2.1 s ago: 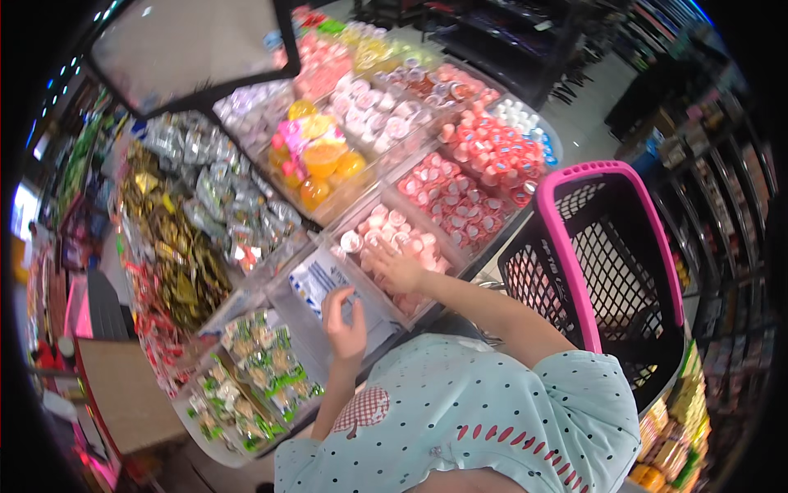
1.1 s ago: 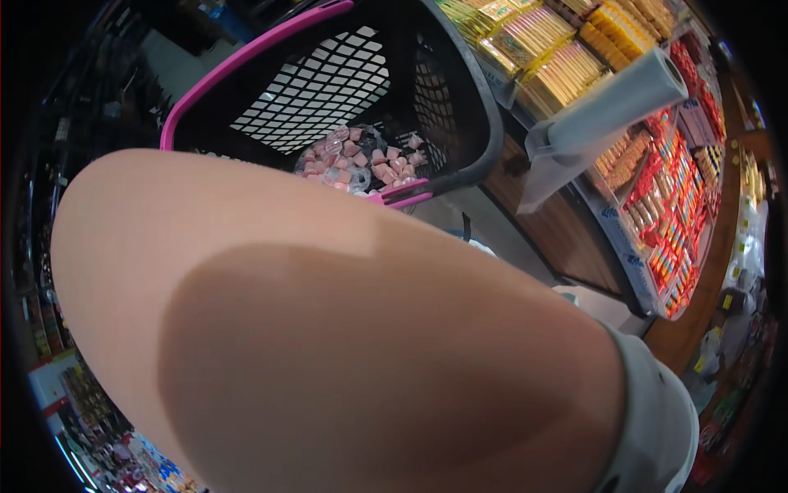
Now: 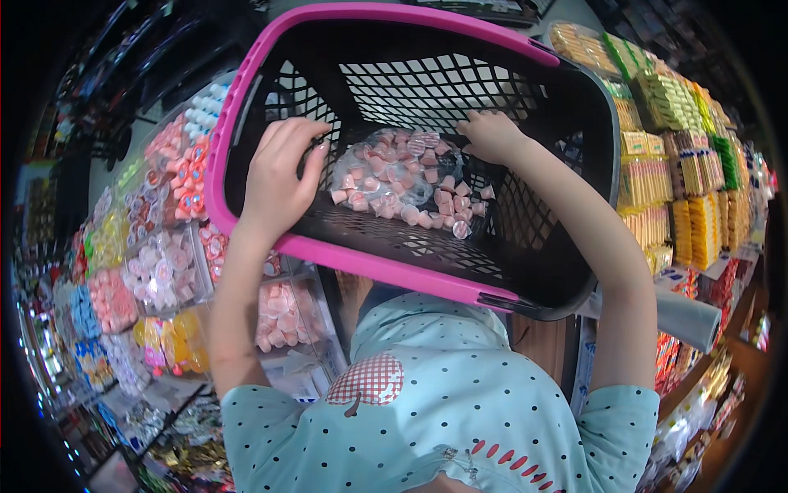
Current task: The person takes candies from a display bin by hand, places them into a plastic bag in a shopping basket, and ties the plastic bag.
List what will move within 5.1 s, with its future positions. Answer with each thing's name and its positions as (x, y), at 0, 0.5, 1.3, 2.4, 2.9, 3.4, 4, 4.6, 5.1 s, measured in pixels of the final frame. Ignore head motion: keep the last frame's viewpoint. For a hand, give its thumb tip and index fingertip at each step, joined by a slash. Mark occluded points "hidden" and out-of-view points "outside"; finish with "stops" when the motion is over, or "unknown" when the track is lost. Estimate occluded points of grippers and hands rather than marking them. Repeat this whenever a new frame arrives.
handful of pink jelly cups: hidden hidden hidden (407, 168) (402, 153) (388, 153) (231, 397) (276, 403) (240, 348)
handful of pink jelly cups: (451, 186) (451, 186) (448, 184) (463, 190) (467, 179) (462, 163) (296, 196) (242, 333) (233, 309)
left hand: (317, 146)/(321, 131) (366, 188)/(376, 168) (407, 171)/(416, 168) (395, 189)/(400, 181) (392, 186)/(392, 170) (383, 165)/(377, 145) (209, 400)/(225, 378) (263, 415)/(263, 391) (253, 350)/(242, 346)
right hand: (470, 144)/(463, 131) (459, 200)/(454, 187) (437, 203)/(437, 189) (449, 215)/(457, 201) (451, 210)/(459, 195) (469, 192)/(466, 180) (325, 165)/(315, 171) (263, 317)/(246, 321) (265, 302)/(251, 301)

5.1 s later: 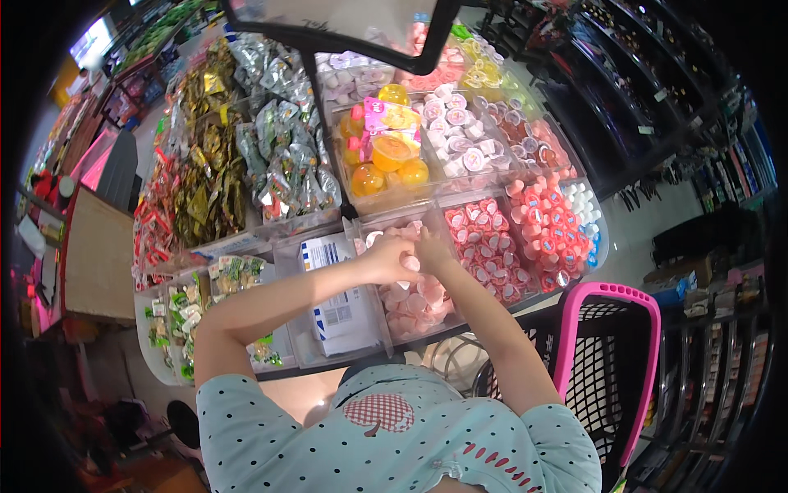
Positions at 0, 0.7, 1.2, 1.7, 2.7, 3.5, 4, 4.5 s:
handful of pink jelly cups: (410, 263) (416, 236) hidden hidden hidden hidden hidden hidden
left hand: (415, 284)/(410, 262) (401, 255)/(408, 246) (418, 240)/(420, 236) (547, 285)/(556, 282) (527, 392)/(533, 400) (505, 392)/(515, 397) (512, 394)/(512, 400) (516, 394)/(515, 395)
right hand: (420, 267)/(418, 248) (421, 256)/(420, 234) (440, 257)/(439, 245) (601, 345)/(612, 330) (485, 428)/(501, 421) (482, 417)/(495, 417) (487, 425)/(493, 417) (485, 426)/(488, 420)

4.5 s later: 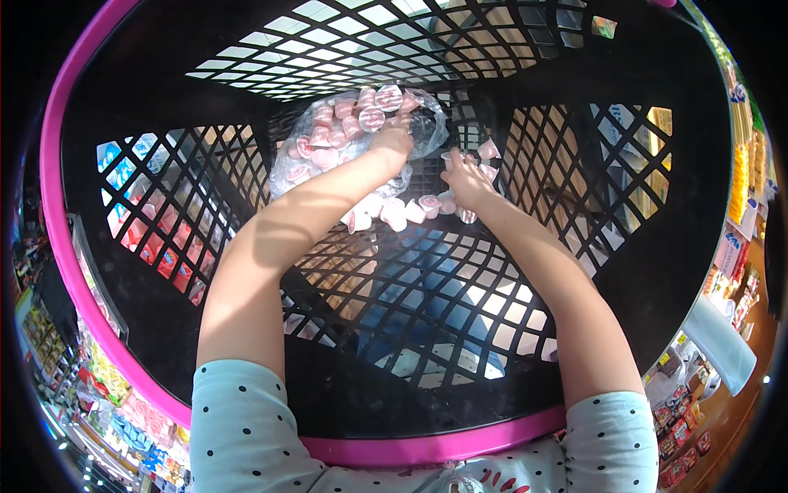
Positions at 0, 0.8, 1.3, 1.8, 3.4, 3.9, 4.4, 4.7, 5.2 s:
left hand: (396, 146)/(402, 140) (381, 169)/(401, 147) stops
right hand: (458, 189)/(449, 182) (458, 193)/(441, 173) (454, 187)/(442, 174) (444, 178)/(448, 158) (456, 185)/(443, 172) stops

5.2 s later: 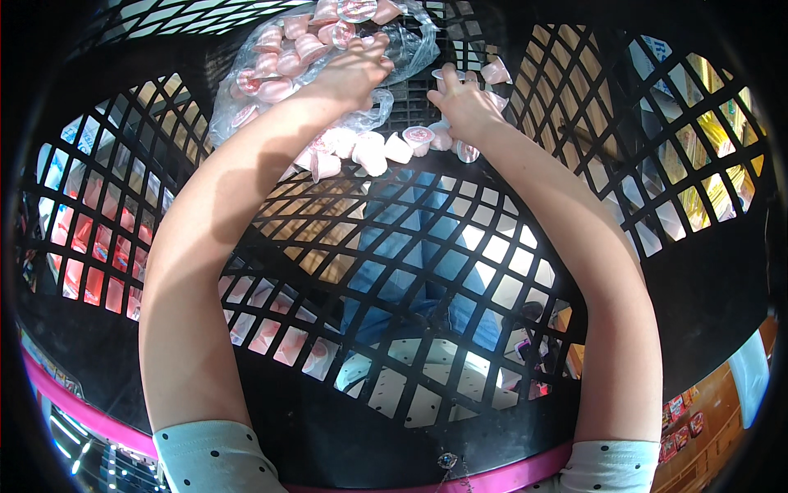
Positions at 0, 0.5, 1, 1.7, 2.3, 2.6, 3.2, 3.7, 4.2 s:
handful of pink jelly cups: (368, 47) (367, 47) (369, 46) (392, 51) (169, 457) outside (306, 445) (246, 405) (244, 358)
handful of pink jelly cups: (453, 79) (452, 79) (452, 79) (454, 86) (148, 434) outside (234, 380) hidden hidden
left hand: (357, 94)/(386, 64) (355, 95)/(387, 63) (358, 89)/(387, 65) (329, 128)/(349, 80) (225, 461)/(150, 443) outside/(263, 487) (314, 447)/(297, 442) (278, 402)/(251, 399) (270, 365)/(253, 353)
right hand: (457, 116)/(438, 100) (458, 120)/(437, 99) (446, 111)/(435, 97) (461, 98)/(435, 78) (149, 450)/(107, 408) outside (247, 374)/(234, 376) (247, 341)/(235, 349) (246, 347)/(229, 345)

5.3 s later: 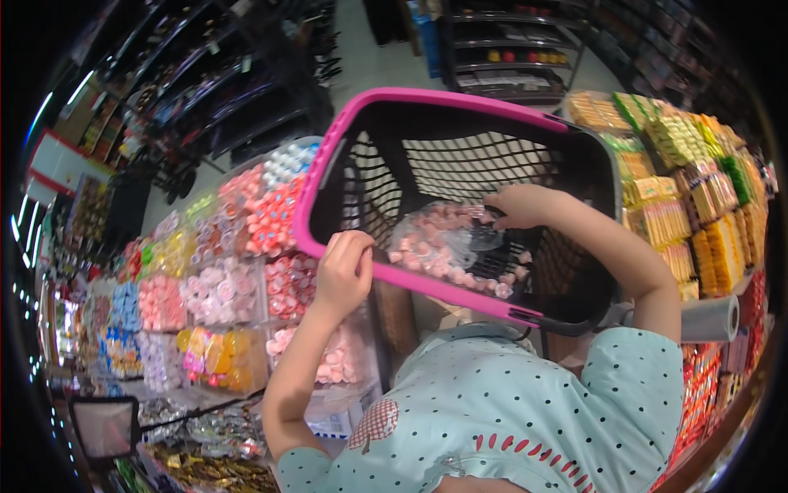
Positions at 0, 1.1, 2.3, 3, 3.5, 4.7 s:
left hand: (364, 250)/(368, 243) (464, 233)/(471, 215) (462, 238)/(470, 219) (455, 226)/(461, 203) (455, 225)/(455, 207) (446, 211)/(452, 209)
right hand: (498, 230)/(489, 207) (533, 231)/(541, 213) (537, 237)/(544, 218) (553, 237)/(548, 238) (557, 236)/(549, 234) (552, 242)/(553, 235)

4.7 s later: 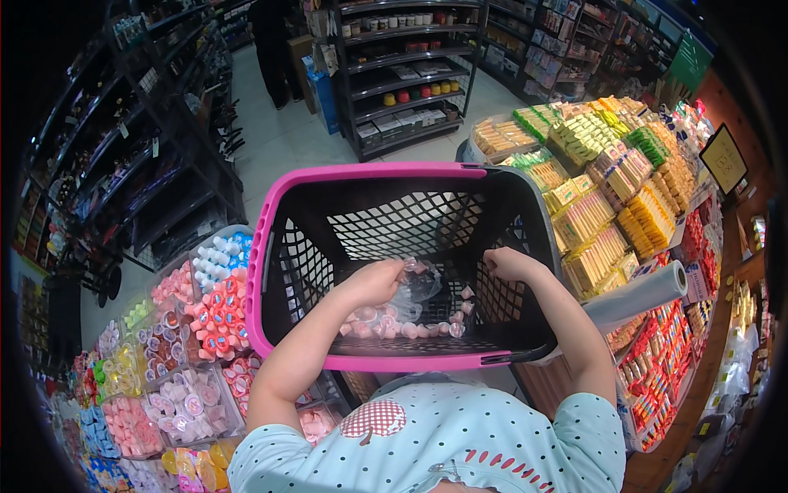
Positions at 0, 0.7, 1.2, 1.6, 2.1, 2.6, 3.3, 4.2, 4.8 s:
right hand: (494, 276)/(494, 269) (501, 274)/(493, 275) (500, 274)/(494, 276) (500, 280)/(494, 276) (500, 277)/(494, 276) (498, 280)/(494, 276) (505, 270)/(481, 262) (489, 294)/(485, 293) (450, 283)/(447, 282)

